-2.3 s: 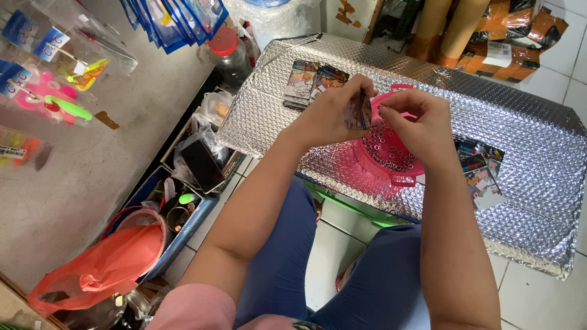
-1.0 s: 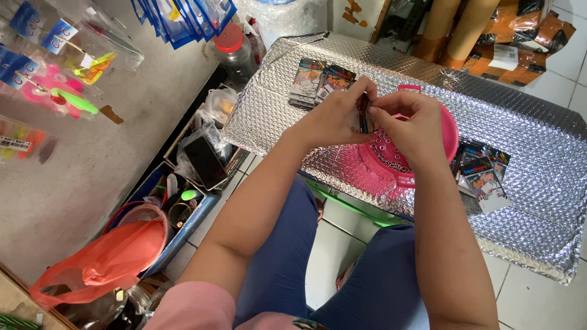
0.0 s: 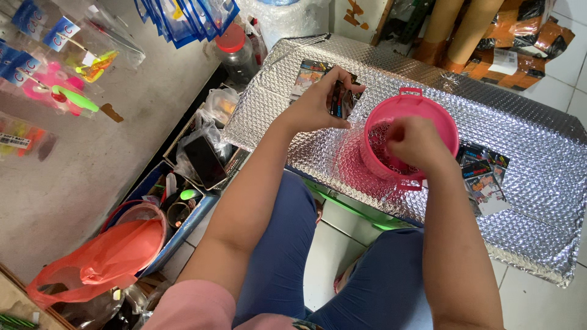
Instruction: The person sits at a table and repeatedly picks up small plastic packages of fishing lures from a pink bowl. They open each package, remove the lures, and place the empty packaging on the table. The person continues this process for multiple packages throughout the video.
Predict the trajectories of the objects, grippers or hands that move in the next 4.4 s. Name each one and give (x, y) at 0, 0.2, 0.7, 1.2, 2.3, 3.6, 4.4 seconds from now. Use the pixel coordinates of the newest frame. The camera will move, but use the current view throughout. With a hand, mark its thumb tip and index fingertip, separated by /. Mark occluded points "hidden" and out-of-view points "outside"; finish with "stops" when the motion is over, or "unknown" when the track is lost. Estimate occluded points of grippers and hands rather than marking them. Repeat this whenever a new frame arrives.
small printed plastic packet: (339, 99) (344, 102) (346, 106) (326, 79) (341, 93) (361, 108) (366, 108)
left hand: (352, 127)/(351, 87) (355, 131)/(355, 92) (358, 135)/(361, 96) (347, 96)/(327, 64) (355, 118)/(347, 82) (371, 134)/(376, 88) (375, 133)/(377, 99)
right hand: (388, 147)/(386, 140) (379, 115)/(381, 107) (349, 114)/(362, 106) (342, 124)/(338, 122) (334, 149)/(331, 134) (374, 100)/(378, 92) (382, 97)/(388, 88)

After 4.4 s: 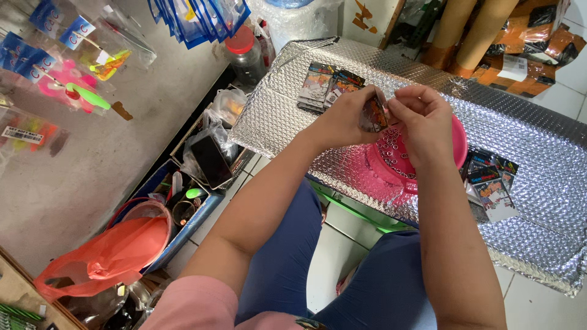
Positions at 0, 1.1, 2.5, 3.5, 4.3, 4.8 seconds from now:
small printed plastic packet: (374, 112) (350, 70) (352, 81) stops
small printed plastic packet: (493, 195) (493, 195) (395, 129) (403, 119) (387, 124) (373, 108)
left hand: (383, 137)/(386, 103) (341, 83)/(340, 70) (385, 113)/(391, 110) (389, 114)/(389, 93) (394, 132)/(417, 93) (391, 123)/(381, 94)
right hand: (390, 102)/(397, 93) (430, 91)/(434, 88) (403, 146)/(405, 140) (422, 115)/(429, 117) (402, 110)/(414, 106) (402, 133)/(405, 126)

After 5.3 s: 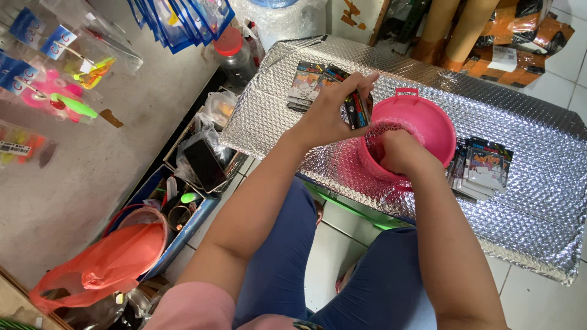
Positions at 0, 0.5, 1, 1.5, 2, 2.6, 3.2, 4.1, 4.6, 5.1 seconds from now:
small printed plastic packet: (357, 109) (358, 117) (363, 122) (364, 121) (348, 96) (348, 100) (359, 120) (358, 120) (344, 111) (348, 115)
left hand: (377, 125)/(367, 96) (368, 133)/(370, 106) (367, 135)/(380, 105) (368, 139)/(378, 108) (369, 119)/(354, 88) (365, 124)/(353, 93) (364, 138)/(372, 110) (363, 140)/(370, 109) (355, 131)/(357, 100) (356, 135)/(360, 107)
right hand: (383, 166)/(380, 161) (388, 128)/(390, 118) (378, 114)/(386, 105) (381, 115)/(384, 106) (383, 163)/(402, 154) (394, 170)/(384, 165) (381, 116)/(389, 108) (372, 117)/(373, 107) (389, 116)/(383, 103) (365, 115)/(372, 105)

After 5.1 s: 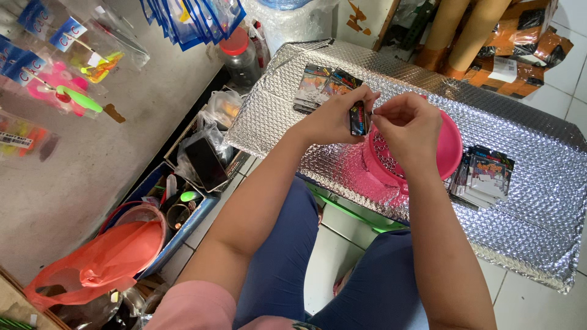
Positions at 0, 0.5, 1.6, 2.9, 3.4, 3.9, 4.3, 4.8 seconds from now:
right hand: (374, 119)/(382, 109) (398, 128)/(398, 120) (384, 133)/(385, 126) (393, 174)/(388, 168) (400, 169)/(391, 167) (400, 174)/(388, 169) (401, 173)/(389, 168) (391, 140)/(388, 129)

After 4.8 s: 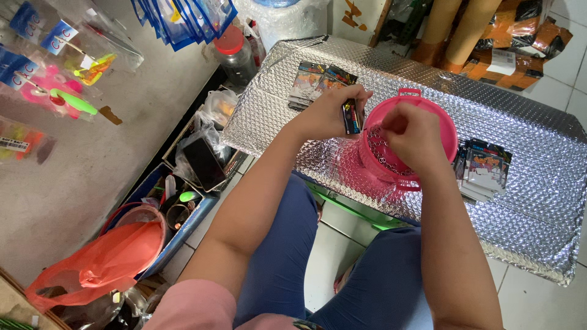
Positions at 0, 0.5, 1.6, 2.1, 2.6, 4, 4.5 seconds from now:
small printed plastic packet: (351, 116) (353, 120) (352, 122) (354, 122) (352, 121) (357, 120) (370, 109)
left hand: (362, 139)/(364, 109) (361, 136)/(365, 114) (359, 143)/(365, 118) (361, 139)/(365, 117) (358, 143)/(364, 117) (360, 142)/(376, 106) (360, 122)/(371, 95)
right hand: (386, 135)/(382, 124) (366, 122)/(369, 113) (391, 162)/(384, 159) (370, 123)/(370, 114) (377, 155)/(386, 151) (372, 107)/(372, 112) (393, 108)/(393, 102)

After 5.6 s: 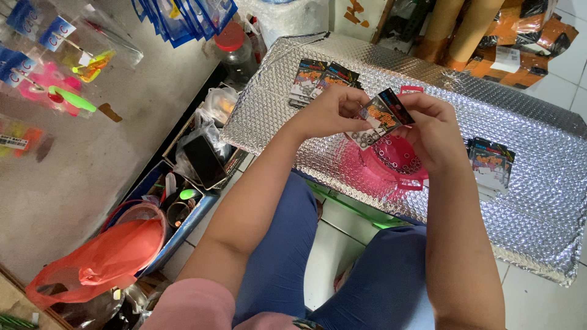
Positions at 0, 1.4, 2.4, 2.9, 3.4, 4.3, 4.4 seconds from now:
small printed plastic packet: (380, 117) (337, 83) hidden hidden (341, 79) stops
small printed plastic packet: (492, 166) (492, 166) (486, 169) (503, 143) (386, 139) (384, 128) (384, 119)
left hand: (371, 128)/(374, 117) (330, 90)/(331, 78) (359, 80)/(348, 87) (361, 81)/(350, 87) (376, 132)/(386, 129) (384, 117)/(393, 97) (385, 140)/(401, 88)
right hand: (400, 112)/(392, 103) (414, 104)/(420, 101) (466, 164)/(498, 165) (487, 145)/(504, 135) (388, 163)/(398, 147) (396, 136)/(407, 140) (405, 123)/(419, 125)

